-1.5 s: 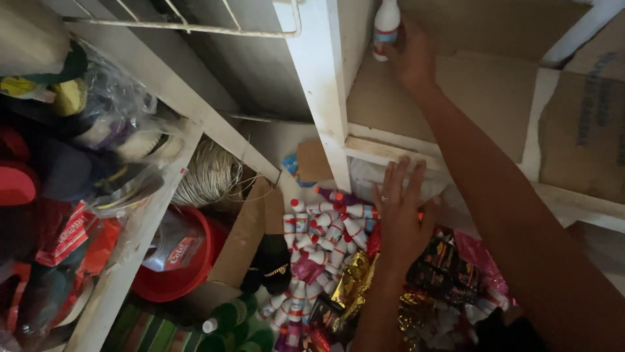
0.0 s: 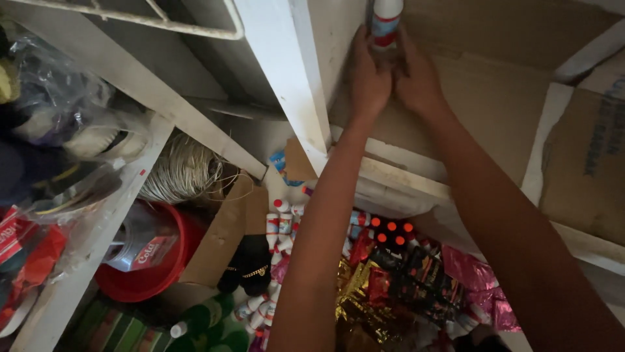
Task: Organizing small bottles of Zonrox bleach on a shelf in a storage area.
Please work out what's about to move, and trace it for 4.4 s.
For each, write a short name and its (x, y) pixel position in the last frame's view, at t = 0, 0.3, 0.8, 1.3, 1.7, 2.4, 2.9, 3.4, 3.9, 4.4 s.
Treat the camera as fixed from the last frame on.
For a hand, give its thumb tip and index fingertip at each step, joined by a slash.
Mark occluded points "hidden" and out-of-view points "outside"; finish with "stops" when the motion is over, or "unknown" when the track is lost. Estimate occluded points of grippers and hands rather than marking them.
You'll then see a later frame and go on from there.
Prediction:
white Zonrox bottle with red cap: (386, 22) (385, 22) (381, 24) (383, 14) (380, 13) (382, 7) (387, 4) outside stops
left hand: (385, 65)/(364, 27) (383, 74)/(379, 36) (387, 69)/(387, 34) (385, 75)/(387, 36) (385, 64)/(386, 34) (384, 74)/(384, 36) (387, 75)/(386, 37) (392, 148)/(404, 117) (346, 244)/(327, 227) (343, 246)/(327, 229)
right hand: (401, 73)/(400, 28) (394, 73)/(400, 23) (395, 70)/(394, 25) (394, 75)/(395, 28) (394, 70)/(388, 27) (393, 75)/(390, 27) (403, 76)/(394, 28) (428, 97)/(418, 74) (397, 182)/(384, 166) (398, 176)/(389, 163)

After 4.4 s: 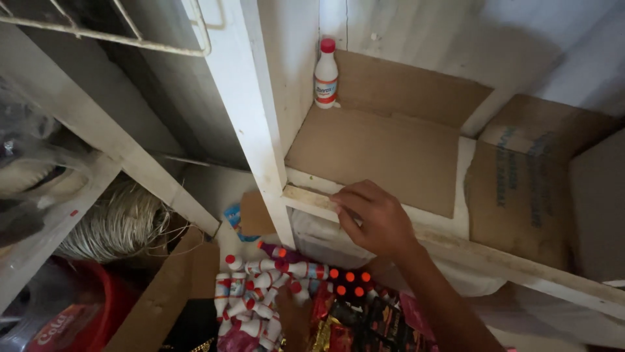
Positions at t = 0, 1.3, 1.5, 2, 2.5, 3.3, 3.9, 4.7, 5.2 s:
white Zonrox bottle with red cap: (300, 291) (365, 141) (364, 132) (357, 85) (348, 72) stops
left hand: (305, 295)/(289, 279) (368, 169)/(347, 142) (365, 159)/(347, 132) (346, 127)/(344, 93) (348, 144)/(341, 99) (345, 142)/(346, 105) (351, 138)/(348, 134) (296, 317)/(279, 301) (301, 321)/(281, 312)
right hand: (342, 210)/(333, 199) (358, 172)/(375, 147) (357, 169)/(369, 141) (354, 110)/(366, 92) (346, 101)/(360, 85) (357, 119)/(358, 88) (364, 138)/(356, 105) outside/(319, 337) outside/(318, 335)

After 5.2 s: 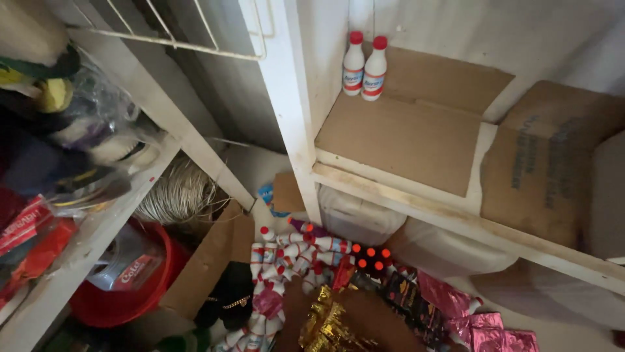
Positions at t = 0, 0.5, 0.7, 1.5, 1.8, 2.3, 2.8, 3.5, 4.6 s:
white Zonrox bottle with red cap: hidden (356, 250) (375, 237) (412, 200) (409, 115) (397, 67) (399, 62) (395, 62) (389, 66)
left hand: (319, 290)/(302, 280) (346, 258)/(348, 236) (354, 245)/(357, 228) (399, 218)/(392, 192) (399, 147)/(388, 119) (392, 118)/(387, 82) (395, 123)/(394, 89) (394, 127)/(389, 95) (321, 213)/(324, 196)
right hand: (348, 319)/(333, 298) (366, 265)/(369, 232) (379, 252)/(384, 224) (404, 229)/(413, 197) (399, 141)/(416, 120) (391, 92)/(406, 67) (394, 88)/(408, 63) (397, 94)/(408, 69) (364, 223)/(359, 205)

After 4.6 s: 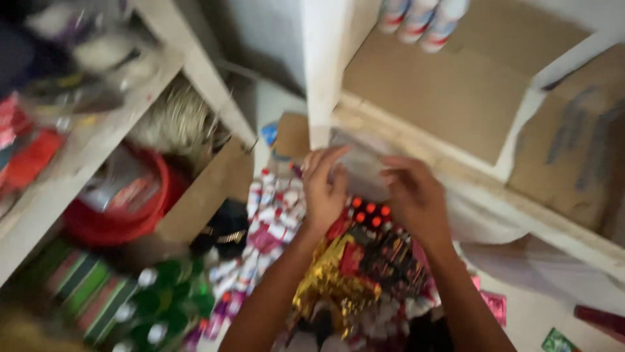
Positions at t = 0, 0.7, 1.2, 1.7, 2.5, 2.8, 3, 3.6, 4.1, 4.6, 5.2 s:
white Zonrox bottle with red cap: hidden hidden (338, 208) (477, 82) outside outside outside outside (487, 7) stops
left hand: (342, 166)/(350, 147) (306, 214)/(308, 195) (336, 240)/(329, 213) (466, 109)/(469, 68) (455, 68)/(462, 14) (452, 64)/(460, 23) (452, 66)/(462, 25) (448, 70)/(457, 30) (440, 57)/(464, 20) (294, 222)/(289, 205) (302, 230)/(303, 223)
right hand: (391, 184)/(389, 163) (344, 260)/(329, 238) (346, 218)/(348, 200) (470, 107)/(499, 67) (467, 27)/outside (465, 52)/(482, 20) (465, 60)/(470, 22) (464, 59)/(469, 23) (476, 74)/(472, 39) (350, 242)/(334, 222) (339, 261)/(326, 244)

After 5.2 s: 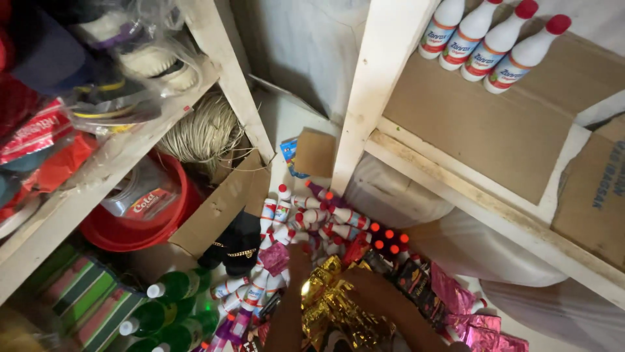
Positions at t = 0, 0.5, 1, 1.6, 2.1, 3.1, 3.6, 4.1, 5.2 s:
white Zonrox bottle with red cap: hidden (384, 241) (494, 223) (571, 130) (561, 69) (560, 66) (556, 72) (560, 70) (554, 71)
left hand: (308, 254)/(309, 247) (379, 224)/(371, 217) (481, 253)/(457, 207) (555, 164)/(551, 119) (519, 125)/(530, 95) (523, 143)/(531, 98) (523, 146)/(518, 94) (524, 144)/(514, 97) (338, 228)/(335, 204)
right hand: (350, 294)/(337, 275) (388, 272)/(389, 235) (494, 269)/(478, 235) (540, 169)/(573, 143) (530, 109)/(555, 88) (541, 103)/(559, 89) (540, 108)/(549, 103) (531, 108)/(532, 100) (372, 310)/(368, 296)

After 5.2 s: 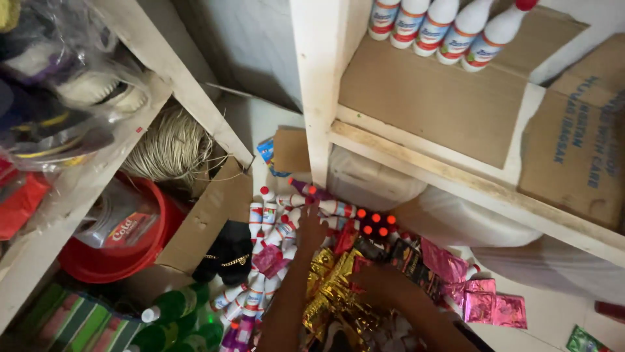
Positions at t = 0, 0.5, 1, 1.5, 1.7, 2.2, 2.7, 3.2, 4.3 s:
white Zonrox bottle with red cap: (336, 208) (334, 221) (393, 217) (545, 102) (523, 67) (528, 48) (521, 49) stops
left hand: (324, 224)/(318, 200) (333, 227)/(333, 216) (409, 209)/(398, 196) (504, 152)/(522, 114) (485, 131)/(501, 89) (488, 123)/(495, 81) (487, 120)/(494, 83) (487, 121)/(489, 82) (492, 112)/(510, 77)
right hand: (362, 299)/(357, 286) (359, 255)/(348, 233) (389, 235)/(402, 208) (529, 129)/(556, 112) (509, 91)/(534, 78) (516, 78)/(539, 52) (505, 81)/(531, 53) (503, 81)/(530, 54) (511, 77)/(537, 62)

